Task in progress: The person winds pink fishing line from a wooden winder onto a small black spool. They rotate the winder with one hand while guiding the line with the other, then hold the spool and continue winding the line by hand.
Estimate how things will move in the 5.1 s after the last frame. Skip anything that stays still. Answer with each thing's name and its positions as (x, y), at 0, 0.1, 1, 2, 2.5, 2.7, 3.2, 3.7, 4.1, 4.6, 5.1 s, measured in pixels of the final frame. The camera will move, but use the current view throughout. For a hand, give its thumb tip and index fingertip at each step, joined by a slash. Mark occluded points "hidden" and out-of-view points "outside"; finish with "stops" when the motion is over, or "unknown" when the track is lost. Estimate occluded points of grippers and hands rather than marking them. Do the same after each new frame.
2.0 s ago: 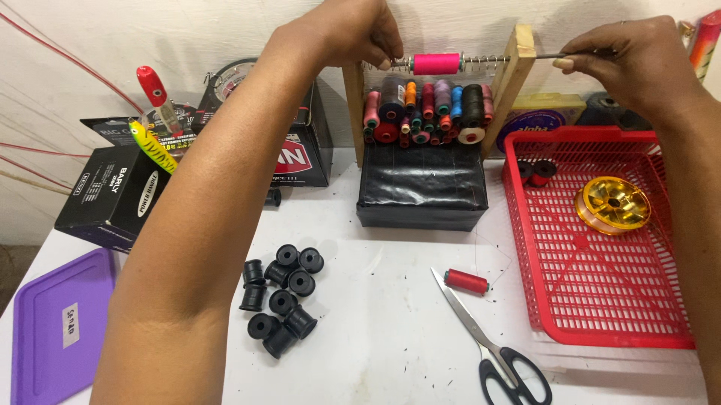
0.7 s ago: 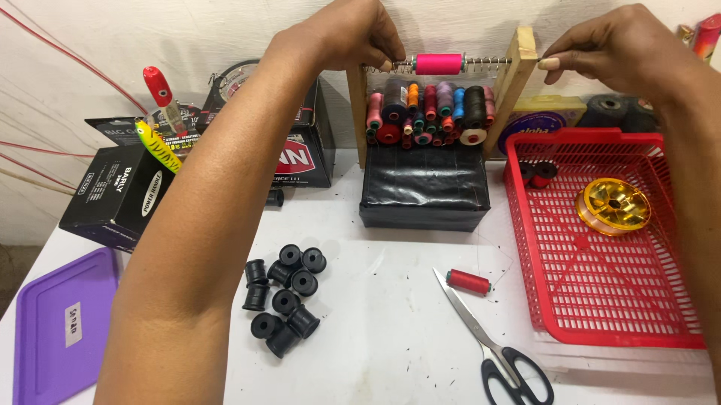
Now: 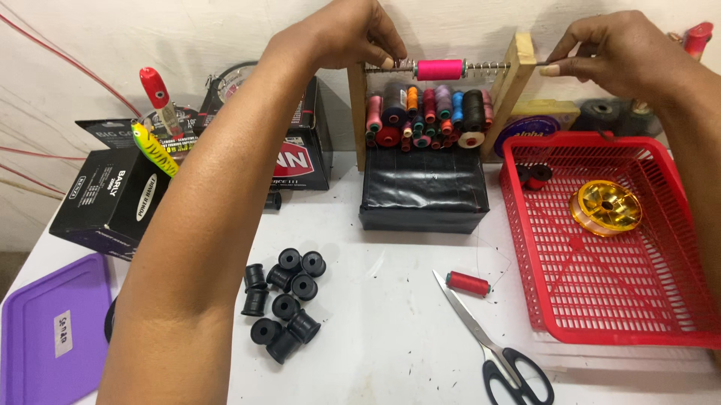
metal crank rod: (539, 64) (539, 64) (538, 67) (542, 62) (548, 65) stops
right hand: (548, 72)/(554, 65) (549, 70)/(553, 69) (551, 70)/(558, 84) (545, 64)/(536, 76) (620, 139)/(625, 73) (637, 113)/(627, 112) outside/(692, 4) (681, 81)/(661, 86) (679, 62)/(651, 54) (714, 24)/(659, 47) outside/(623, 37)

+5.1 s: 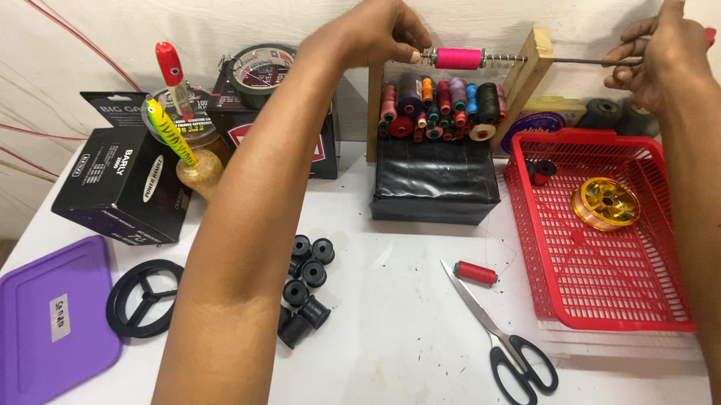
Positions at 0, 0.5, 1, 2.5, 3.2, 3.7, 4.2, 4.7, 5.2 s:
metal crank rod: (560, 60) (558, 60) (557, 56) (515, 62) stops
red thread spool: (475, 273) (475, 273) (475, 273) (475, 273) (475, 273) (470, 268) (517, 252) (571, 283) (575, 307)
left hand: (416, 57)/(428, 47) (370, 48)/(373, 47) (374, 57)/(369, 41) (377, 101)/(382, 86) (466, 114)/(472, 124) (451, 130)/(460, 138) (447, 138)/(455, 142) (450, 140)/(460, 146) (451, 144)/(458, 150)
right hand: outside/(632, 36) (638, 32)/(632, 39) (612, 40)/(618, 35) (437, 72)/(434, 80) (458, 143)/(452, 148) (486, 276)/(482, 269) (525, 279)/(520, 242) (588, 298)/(570, 268) (572, 309)/(561, 266)

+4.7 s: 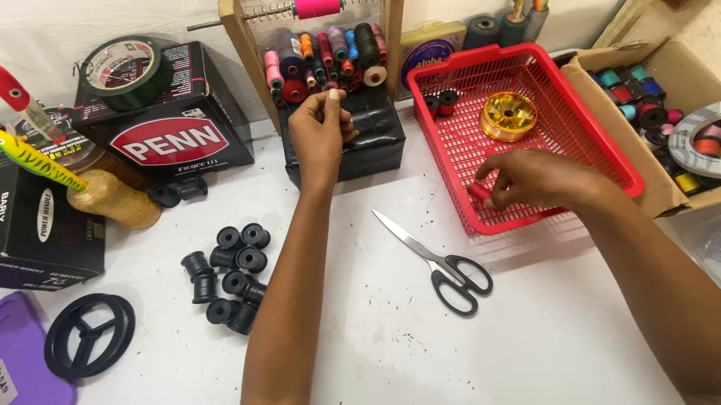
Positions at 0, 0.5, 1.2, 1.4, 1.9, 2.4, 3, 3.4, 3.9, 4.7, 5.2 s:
red thread spool: (481, 195) (489, 216) stops
black-handled scissors: (434, 260) (434, 260) (416, 246) (423, 241) (439, 233) (432, 284) stops
small black spool: (251, 260) (251, 260) (251, 260) (251, 260) (251, 260) (251, 260) (251, 260) (251, 260) (251, 261) (357, 146) (363, 144)
left hand: (333, 91)/(347, 95) (336, 95)/(346, 100) (341, 115)/(349, 114) (343, 116)/(351, 114) (346, 116)/(355, 120) (348, 138)/(352, 133) (348, 177)/(351, 175) (278, 242)/(267, 227) (245, 273)/(238, 258) (348, 159)/(336, 147) (354, 149)/(355, 131)
right hand: (495, 203)/(478, 182) (485, 218)/(472, 183) (426, 266)/(415, 242) (446, 267)/(434, 244) (425, 253)/(422, 232) (341, 123)/(345, 96) (334, 155)/(339, 143) (342, 163)/(342, 151) (353, 156)/(350, 145) (382, 121)/(360, 131) (370, 122)/(364, 149)

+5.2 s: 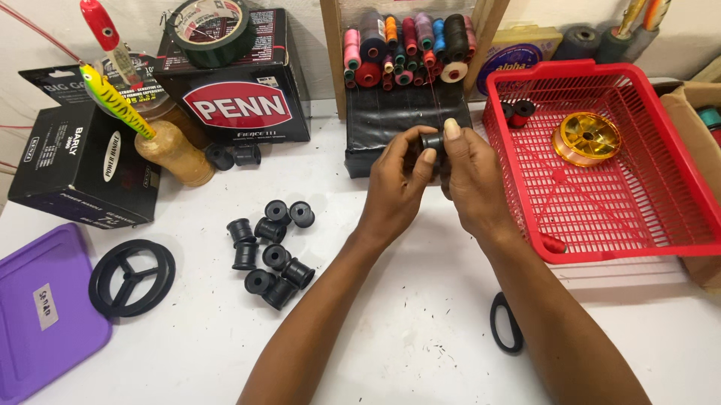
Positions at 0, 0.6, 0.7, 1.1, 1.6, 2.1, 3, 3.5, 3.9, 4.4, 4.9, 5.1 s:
small black spool: (435, 143) (435, 141) (432, 139) (436, 135) (442, 131) (433, 120) (454, 175) (438, 159) (436, 163) (429, 155) (424, 144) (422, 136)
left hand: (428, 147)/(430, 128) (424, 144)/(430, 131) (425, 144)/(427, 129) (429, 144)/(428, 124) (448, 137)/(449, 117) (428, 122)/(429, 116) (451, 171)/(465, 162) (434, 160)/(439, 156) (437, 172)/(435, 149) (433, 162)/(428, 140) (431, 150)/(423, 130) (426, 141)/(421, 126)
right hand: (450, 122)/(436, 149) (471, 126)/(450, 128) (475, 132)/(470, 112) (450, 150)/(458, 122) (450, 149)/(464, 103) (435, 160)/(437, 136) (468, 142)/(469, 159) (468, 127)/(462, 131) (446, 127)/(452, 127) (459, 119)/(462, 119) (436, 148)/(442, 146) (428, 148)/(431, 151)

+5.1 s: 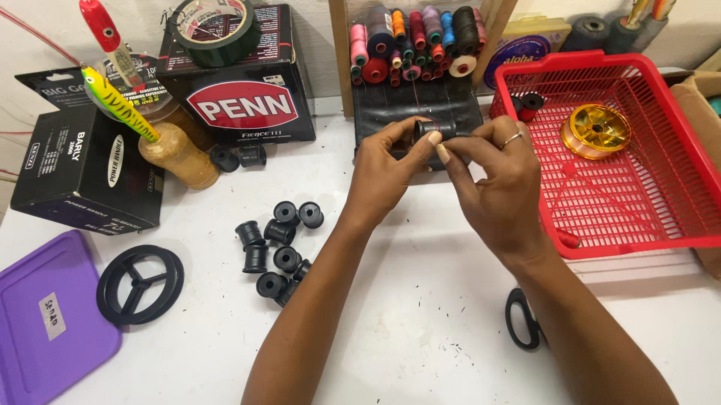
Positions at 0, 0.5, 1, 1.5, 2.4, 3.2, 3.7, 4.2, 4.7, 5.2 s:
small black spool: (435, 133) (435, 129) (444, 128) (442, 132) (439, 137) (432, 150) (424, 163) (423, 175) (420, 172) (415, 163)
left hand: (441, 137)/(433, 122) (440, 135)/(433, 118) (446, 136)/(439, 117) (446, 136)/(440, 120) (443, 147)/(434, 118) (437, 172)/(432, 131) (426, 181)/(415, 145) (423, 194)/(416, 165) (418, 190)/(419, 159) (419, 191)/(409, 141)
right hand: (443, 145)/(446, 148) (480, 129)/(480, 130) (456, 137)/(451, 136) (450, 145)/(447, 153) (449, 159)/(457, 106) (471, 139)/(460, 89) (440, 150)/(422, 135) (428, 140)/(424, 132) (445, 144)/(424, 113) (424, 161)/(416, 140)

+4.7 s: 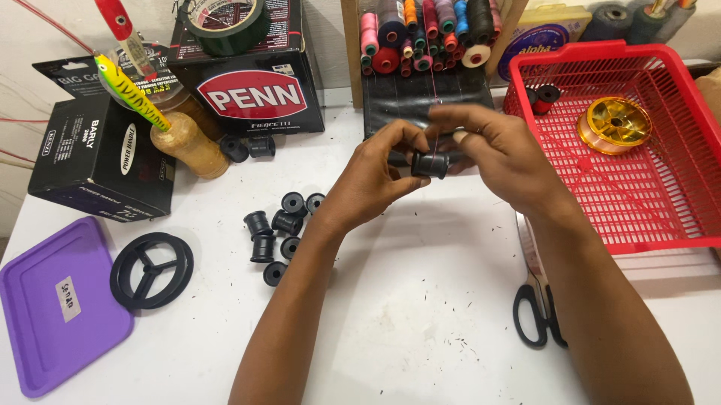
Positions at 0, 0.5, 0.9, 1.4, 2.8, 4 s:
small black spool: (429, 164) (425, 155) (430, 147) (432, 153) (433, 141) (426, 143)
left hand: (427, 183)/(429, 151) (429, 184)/(419, 133) (425, 163)/(419, 132) (428, 170)/(422, 133) (430, 161)/(419, 121) (425, 152)/(417, 131)
right hand: (456, 136)/(435, 104) (433, 154)/(427, 132) (435, 168)/(430, 128) (434, 127)/(427, 128) (449, 122)/(435, 126) (424, 117)/(422, 120)

